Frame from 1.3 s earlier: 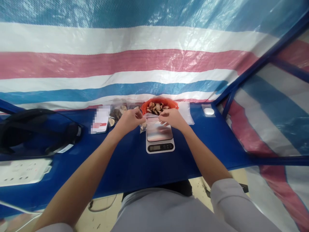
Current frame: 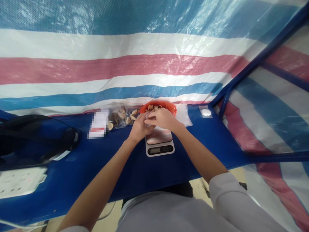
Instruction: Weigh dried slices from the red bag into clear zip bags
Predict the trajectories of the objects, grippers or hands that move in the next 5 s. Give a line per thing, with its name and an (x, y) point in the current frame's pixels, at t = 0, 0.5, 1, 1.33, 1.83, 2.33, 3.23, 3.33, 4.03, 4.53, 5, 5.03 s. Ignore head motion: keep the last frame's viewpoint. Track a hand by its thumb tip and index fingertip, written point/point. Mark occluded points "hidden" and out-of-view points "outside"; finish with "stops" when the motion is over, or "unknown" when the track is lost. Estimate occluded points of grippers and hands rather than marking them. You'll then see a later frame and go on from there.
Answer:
clear zip bag: (150, 126) (148, 119) (150, 110) (152, 104) (155, 101) (158, 99) (160, 100) (159, 100) (157, 100) (155, 97) (153, 97) (152, 97)
left hand: (154, 125)/(151, 113) (149, 126)/(146, 119) (145, 114)/(140, 110) (145, 107)/(140, 103) (152, 102)/(149, 98) (156, 99)/(153, 97) (156, 95)/(153, 97) (155, 95)/(152, 97) (153, 92)/(150, 96) (152, 90)/(150, 93) (149, 90)/(148, 93) (149, 90)/(147, 93)
right hand: (146, 121)/(149, 124) (154, 113)/(153, 113) (161, 107)/(159, 107) (165, 97)/(162, 99) (165, 99)/(162, 99) unknown

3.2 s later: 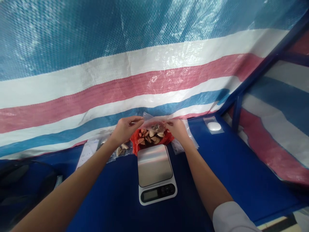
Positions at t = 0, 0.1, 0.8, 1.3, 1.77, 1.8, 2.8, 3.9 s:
clear zip bag: (153, 123) (153, 123) (149, 123) (146, 121) (143, 122) (143, 122) (145, 149) (156, 158)
left hand: (145, 121)/(145, 121) (144, 121)/(143, 122) (140, 119)/(140, 121) (137, 118)/(138, 119) (134, 118)/(136, 120) (133, 118)/(135, 119) (133, 149)/(137, 146) (160, 155)/(157, 154)
right hand: (164, 124)/(162, 125) (165, 124)/(162, 124) (163, 126)/(160, 129) (161, 125)/(159, 125) (157, 126)/(155, 128) (157, 126)/(154, 127) (158, 148)/(159, 141) (169, 158)/(167, 150)

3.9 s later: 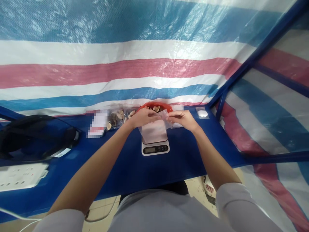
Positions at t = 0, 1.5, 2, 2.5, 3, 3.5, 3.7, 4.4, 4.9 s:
clear zip bag: (158, 120) (180, 114) (178, 115) (179, 117) (179, 118) (179, 115) stops
left hand: (161, 117)/(158, 120) (182, 124)/(182, 123) (179, 126)/(179, 126) (181, 127)/(180, 125) (181, 129)/(179, 124) (182, 127)/(181, 123) (178, 126)/(176, 122) (138, 134)/(138, 126) (139, 135)/(138, 126)
right hand: (168, 119)/(166, 117) (182, 104)/(183, 104) (181, 106)/(179, 104) (176, 112)/(172, 109) (174, 113)/(170, 109) (179, 111)/(174, 109) (181, 116)/(176, 113) (171, 132)/(168, 127) (171, 133)/(167, 127)

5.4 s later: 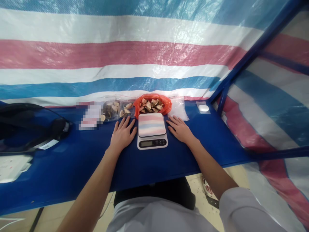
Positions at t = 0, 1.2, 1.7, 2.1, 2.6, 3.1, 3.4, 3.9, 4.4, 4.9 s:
clear zip bag: (124, 109) (124, 109) (123, 105) (124, 101) (148, 120) (147, 121) (145, 121) (142, 121) stops
left hand: (135, 128)/(134, 120) (130, 115)/(134, 112) (129, 110)/(131, 108) (126, 108)/(125, 104) (139, 121)/(141, 119) (133, 120)/(133, 119) (135, 116)/(135, 113) (147, 110)/(147, 115) stops
right hand: (169, 127)/(166, 122) (167, 123)/(164, 119) (168, 123)/(165, 120) (167, 120)/(162, 116) (160, 113)/(158, 107) (156, 114)/(156, 110) (151, 112)/(151, 108) (146, 105)/(145, 103) (146, 105)/(144, 103) (145, 112)/(145, 113)

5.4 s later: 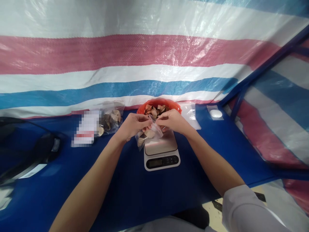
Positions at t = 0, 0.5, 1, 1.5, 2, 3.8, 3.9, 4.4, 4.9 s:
clear zip bag: (149, 132) (147, 130) (147, 131) (146, 130) (150, 125) (151, 105) (151, 103) (152, 101) (152, 100)
left hand: (154, 122)/(151, 126) (150, 118)/(146, 125) (147, 121)/(142, 126) (150, 127)/(148, 115) (155, 129)/(153, 113) (150, 110)/(144, 102) (148, 104)/(140, 98) (147, 97)/(141, 94) (149, 90)/(146, 92)
right hand: (157, 123)/(157, 125) (156, 122)/(155, 124) (155, 125)/(156, 126) (155, 122)/(157, 125) (158, 118)/(158, 120) (163, 98)/(161, 97) (164, 98)/(162, 98) (161, 103)/(158, 104) (160, 103)/(157, 106)

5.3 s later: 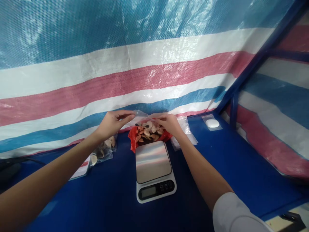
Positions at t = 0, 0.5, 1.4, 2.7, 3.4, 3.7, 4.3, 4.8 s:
clear zip bag: (144, 121) (141, 121) (142, 118) (137, 118) (145, 113) (147, 116) stops
left hand: (138, 117)/(136, 115) (131, 116)/(131, 116) (135, 114)/(134, 114) (125, 115)/(125, 117) (136, 110)/(136, 113) (137, 112)/(136, 114) (142, 111)/(141, 113) (143, 112)/(141, 114)
right hand: (156, 120)/(153, 122) (153, 123)/(150, 124) (157, 121)/(153, 121) (153, 122)/(151, 121) (160, 119)/(158, 118) (160, 121)/(158, 121) (159, 122)/(157, 121) (157, 120)/(156, 119)

